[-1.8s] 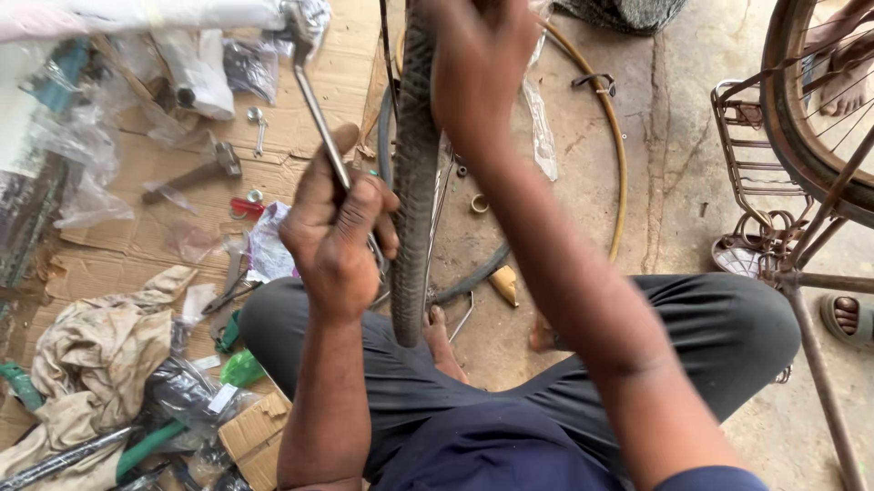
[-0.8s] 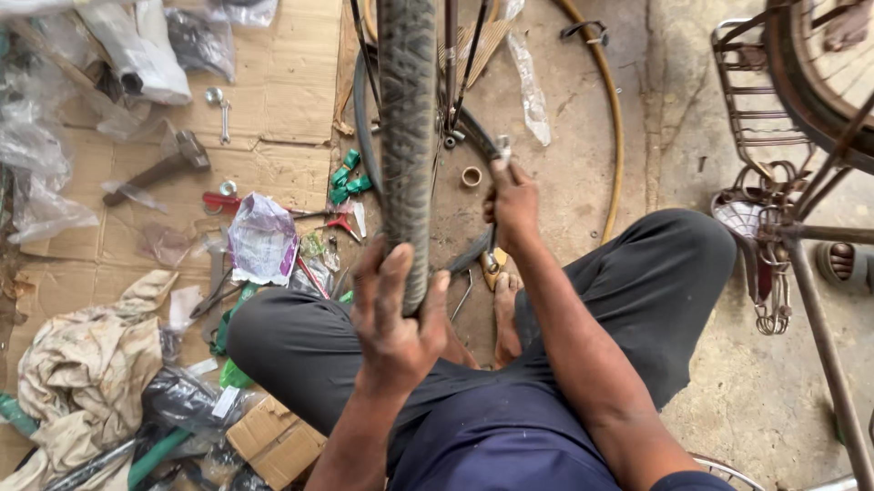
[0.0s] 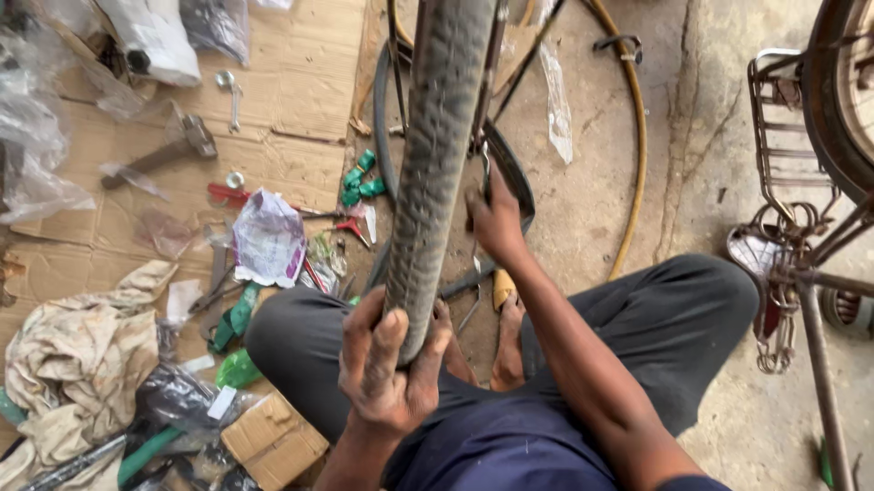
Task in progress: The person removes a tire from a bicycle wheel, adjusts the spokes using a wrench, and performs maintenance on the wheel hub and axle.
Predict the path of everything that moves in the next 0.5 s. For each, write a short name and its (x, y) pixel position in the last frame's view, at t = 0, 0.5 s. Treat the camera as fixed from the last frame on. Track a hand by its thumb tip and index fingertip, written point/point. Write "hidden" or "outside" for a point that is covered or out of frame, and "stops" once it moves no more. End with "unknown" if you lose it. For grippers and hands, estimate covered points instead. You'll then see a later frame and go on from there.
silver offset ring wrench: (482, 202) (528, 63)
bicycle front wheel with maroon fork and mudguard: (440, 143) (445, 122)
right hand: (471, 192)/(489, 156) (538, 43)/(528, 38)

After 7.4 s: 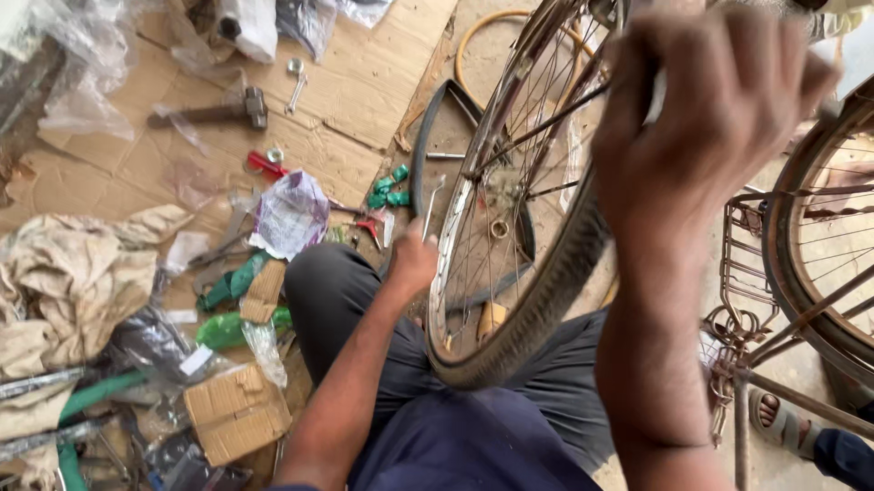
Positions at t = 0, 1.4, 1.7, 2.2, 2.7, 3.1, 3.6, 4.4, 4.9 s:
silver offset ring wrench: (426, 229) (435, 213) (426, 214) (410, 189) (433, 212) (450, 215) (443, 214) (433, 222) (444, 213)
bicycle front wheel with maroon fork and mudguard: (526, 184) (509, 109) (524, 105) (541, 137) (559, 171) (570, 167) (595, 128) hidden hidden
left hand: (434, 240)/(430, 219) (443, 212)/(440, 200) (433, 206)/(435, 198) (420, 189)/(410, 151) (436, 209)/(432, 213) (453, 212)/(450, 206) (448, 207)/(445, 194) (444, 208)/(437, 185) (461, 206)/(460, 212)
right hand: (645, 28)/(642, 41) outside outside unknown

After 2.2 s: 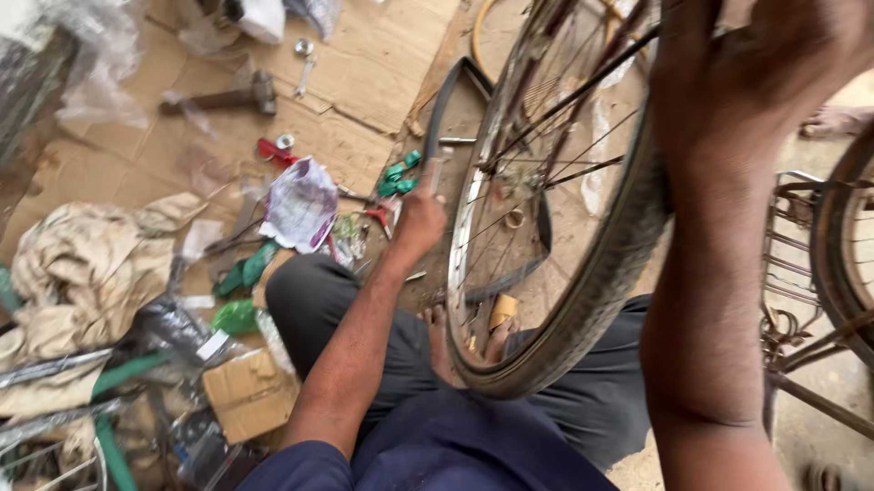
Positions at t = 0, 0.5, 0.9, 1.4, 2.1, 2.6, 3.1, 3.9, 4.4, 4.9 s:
silver offset ring wrench: (429, 198) (453, 221) (469, 224) (463, 222) (452, 230) (464, 222) (453, 210) (444, 217) (452, 216) (461, 208)
bicycle front wheel with maroon fork and mudguard: (557, 163) (576, 200) (589, 195) (615, 157) hidden hidden (664, 161) hidden hidden (694, 163)
left hand: (439, 197)/(429, 159) (455, 217)/(452, 221) (473, 222)/(470, 215) (468, 215)/(465, 202) (464, 216)/(457, 192) (481, 215)/(480, 220) (463, 215)/(462, 201) (454, 212)/(446, 203) (462, 203)/(457, 204) (470, 207)/(466, 204)

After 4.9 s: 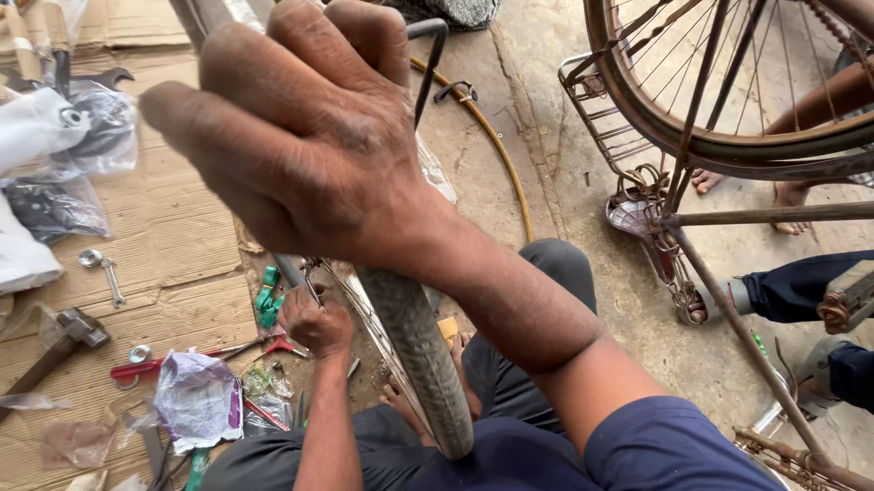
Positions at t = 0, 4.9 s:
silver offset ring wrench: (314, 297) (306, 353)
bicycle front wheel with maroon fork and mudguard: (382, 280) (347, 376)
left hand: (321, 291)/(317, 289) (303, 331)/(295, 318)
right hand: (172, 128)/(145, 110) (384, 205)/(390, 188)

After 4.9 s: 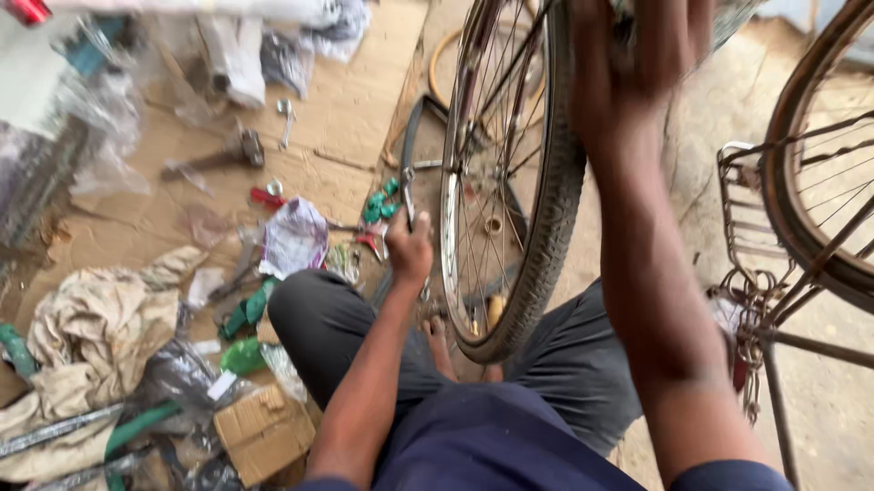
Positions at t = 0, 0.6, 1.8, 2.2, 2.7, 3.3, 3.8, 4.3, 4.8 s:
silver offset ring wrench: (414, 232) (462, 303) (528, 232) (578, 18) (549, 138) (527, 231) (496, 208) (507, 261) (513, 258)
bicycle front wheel with maroon fork and mudguard: (505, 170) (489, 162) (476, 210) (483, 199) (474, 201) (468, 202) (464, 199) (473, 207) (478, 191)
left hand: (424, 212)/(421, 203) (484, 315)/(493, 283) outside outside outside outside outside outside (441, 55)/(440, 61)
right hand: (617, 40)/(626, 32) (487, 340)/(485, 300) (525, 229)/(524, 219) outside outside (547, 204)/(518, 214) (509, 201)/(491, 220) (499, 288)/(509, 264) (501, 245)/(496, 250)

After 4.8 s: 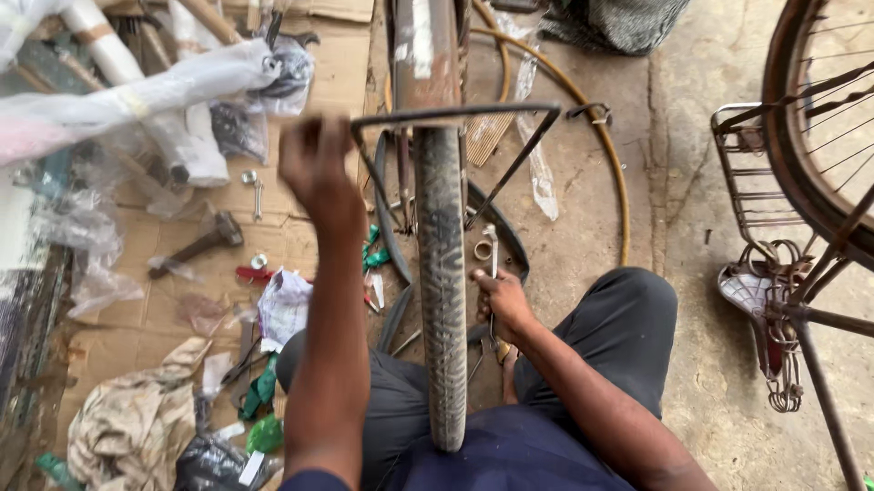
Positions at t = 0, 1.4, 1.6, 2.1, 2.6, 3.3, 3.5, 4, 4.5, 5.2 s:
silver offset ring wrench: (493, 284) hidden (494, 268) (477, 174) (473, 165) (484, 154) (494, 153) (487, 146) (488, 155) (658, 276)
bicycle front wheel with maroon fork and mudguard: (440, 225) (467, 209) (401, 195) (382, 194) (376, 201) (364, 199) (377, 192) (379, 200) (376, 209) (498, 174)
left hand: (337, 129)/(342, 131) (495, 345)/(456, 293) (373, 312)/(352, 277) (309, 276)/(272, 256) (305, 291)/(264, 276) (294, 310)/(249, 298) (309, 300)/(266, 287) (312, 309)/(269, 294) (302, 314)/(263, 305) (578, 337)/(568, 308)
right hand: (477, 273)/(473, 279) (475, 275)/(474, 260) (486, 240)/(477, 255) (462, 194)/(479, 194) (458, 191)/(474, 179) (477, 169)/(497, 149) (487, 172)/(511, 142) (476, 176)/(503, 147) (479, 165)/(501, 148) (699, 261)/(656, 261)

